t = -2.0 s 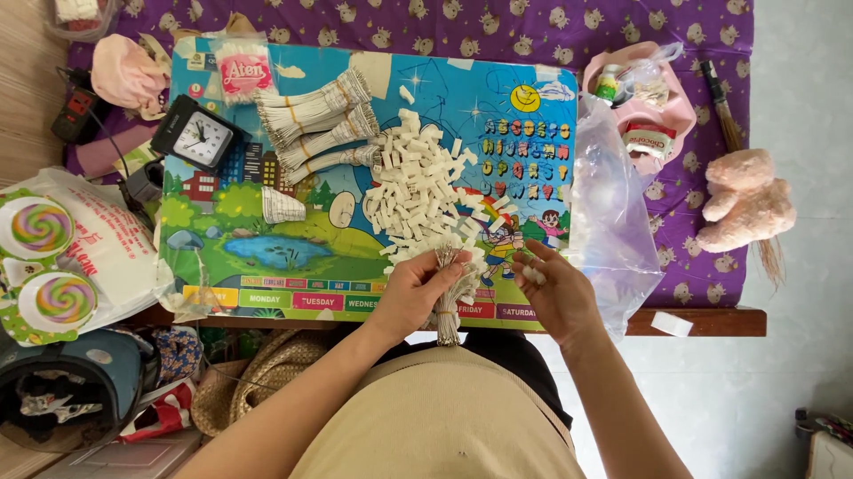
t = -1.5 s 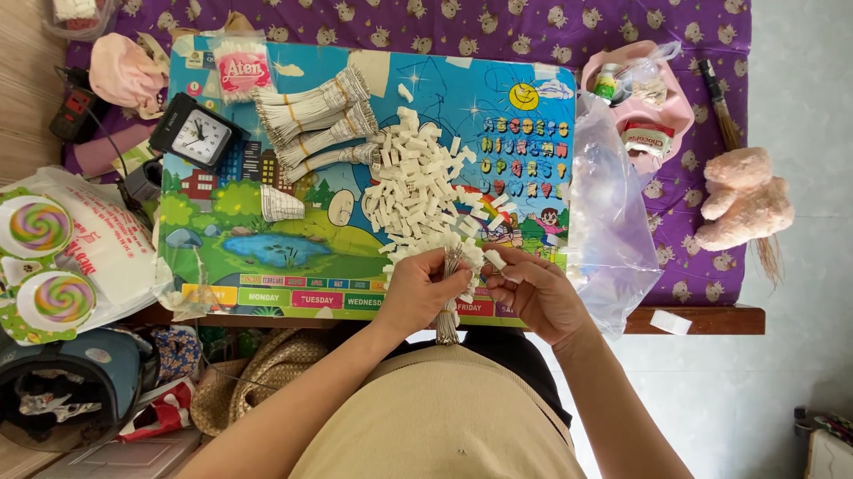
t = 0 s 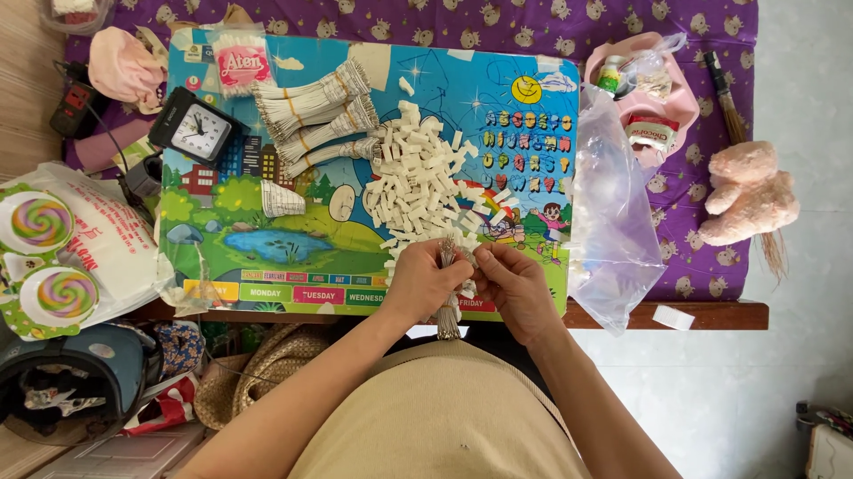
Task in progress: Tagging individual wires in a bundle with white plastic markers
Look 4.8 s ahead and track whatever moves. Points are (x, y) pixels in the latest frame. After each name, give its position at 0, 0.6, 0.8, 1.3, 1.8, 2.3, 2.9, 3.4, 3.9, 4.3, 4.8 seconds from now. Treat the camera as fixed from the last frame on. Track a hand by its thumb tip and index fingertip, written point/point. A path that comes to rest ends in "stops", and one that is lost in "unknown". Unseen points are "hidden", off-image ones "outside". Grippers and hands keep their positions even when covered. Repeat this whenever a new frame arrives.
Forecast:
bundle of white wires with marker tags: (448, 283) (451, 282) (450, 282) (451, 282) (452, 280) (452, 281) (447, 276) (432, 267) (440, 265) (452, 267) (452, 270)
handful of white plastic markers: hidden hidden hidden hidden hidden hidden hidden hidden (507, 187) (517, 234) (517, 275)
left hand: (467, 269)/(464, 276) (465, 265)/(467, 264) (469, 271)/(468, 270) (476, 274)/(471, 274) (474, 274)/(462, 284) (474, 272)/(459, 285) (457, 263)/(443, 280) (442, 257)/(451, 258) (455, 260)/(462, 267) (460, 257)/(459, 257) (468, 264)/(465, 269)
right hand: (481, 251)/(475, 251) (529, 257)/(522, 235) (513, 267)/(504, 249) (505, 262)/(491, 246) (504, 256)/(494, 256) (487, 260)/(477, 266) (425, 167)/(429, 132) (395, 161)/(401, 161) (523, 138)/(503, 147) (517, 216)/(502, 202) (505, 250)/(497, 249)

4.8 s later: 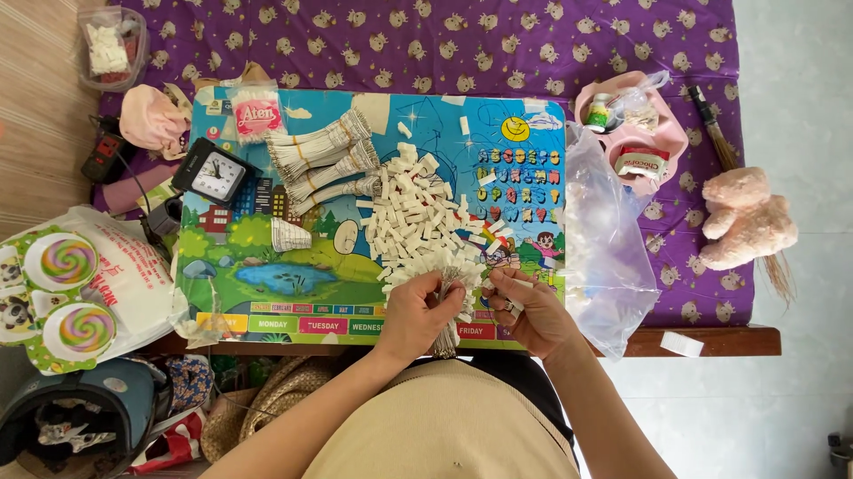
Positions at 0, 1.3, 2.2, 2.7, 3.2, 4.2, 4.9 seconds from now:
handful of white plastic markers: (510, 301) (496, 309) (508, 311) (516, 316) (509, 318) (512, 310) (502, 303)
right hand: (497, 276)/(491, 276) (478, 277)/(475, 275) (497, 295)/(488, 275) (501, 287)/(489, 284) (484, 290)/(479, 294) (495, 287)/(485, 273) (498, 270)/(489, 264)

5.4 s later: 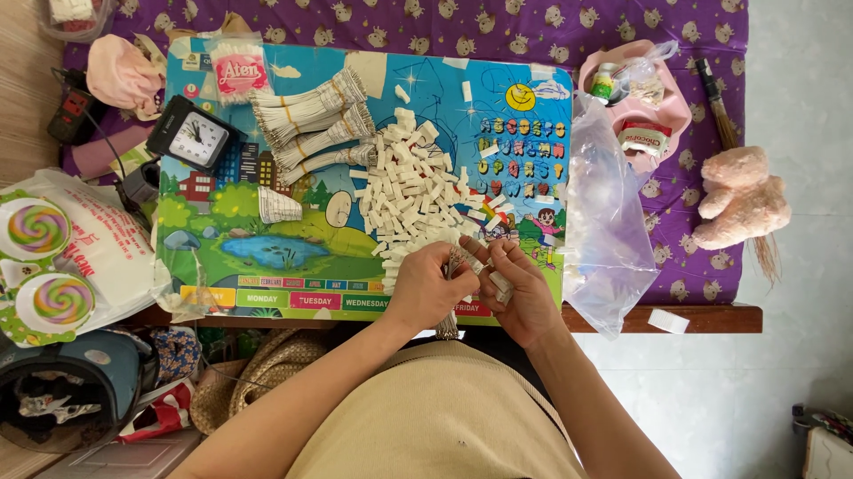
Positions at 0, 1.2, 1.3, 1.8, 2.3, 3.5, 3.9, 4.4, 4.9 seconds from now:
handful of white plastic markers: (501, 286) (509, 282) (538, 274) (511, 288) (502, 287) (533, 273) hidden hidden hidden
left hand: (474, 276)/(463, 282) (467, 260)/(468, 263) (464, 267)/(474, 262) (455, 272)/(452, 269) (472, 280)/(465, 285) (460, 265)/(472, 258) (471, 279)/(469, 278) (482, 285)/(474, 289) (480, 276)/(472, 284)
right hand: (498, 247)/(494, 246) (511, 240)/(504, 239) (548, 240)/(543, 240) (504, 262)/(493, 251) (501, 262)/(491, 247) (538, 266)/(534, 246) (504, 281)/(498, 260) (504, 270)/(497, 260) (484, 275)/(480, 265)

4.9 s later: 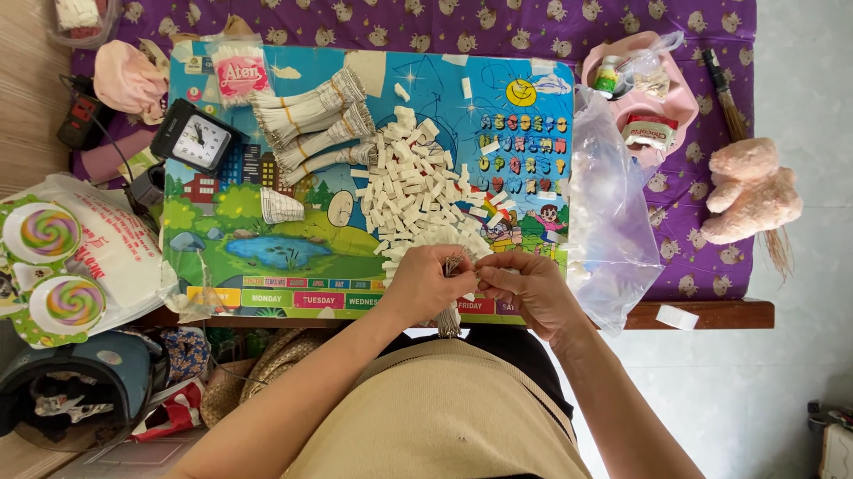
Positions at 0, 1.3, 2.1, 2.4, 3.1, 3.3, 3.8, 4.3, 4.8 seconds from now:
left hand: (479, 275)/(473, 283) (470, 280)/(459, 281) (476, 281)/(464, 284) (475, 266)/(476, 266) (464, 270)/(463, 274) (473, 276)/(465, 282) (470, 274)/(464, 280) (469, 272)/(463, 278) (464, 269)/(463, 273)
right hand: (484, 273)/(480, 264) (497, 265)/(483, 257) (486, 266)/(473, 264) (501, 261)/(486, 250) (493, 270)/(480, 251) (497, 265)/(489, 249) (500, 264)/(498, 253) (482, 268)/(476, 262) (479, 265)/(470, 259)

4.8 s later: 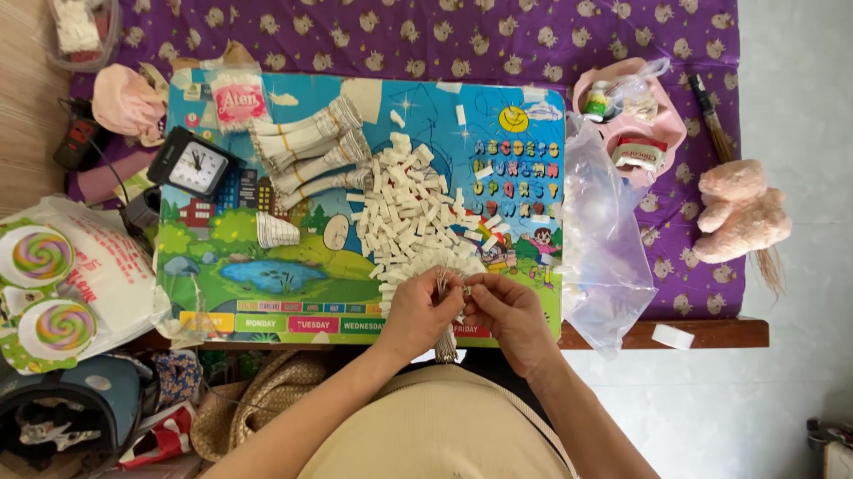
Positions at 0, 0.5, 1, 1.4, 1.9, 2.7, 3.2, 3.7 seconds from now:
right hand: (474, 288)/(466, 282) (517, 232)/(513, 200) (506, 260)/(465, 221) (490, 249)/(480, 238) (481, 251)/(470, 220) (505, 259)/(509, 263) (523, 263)/(517, 263) (484, 281)/(472, 271)

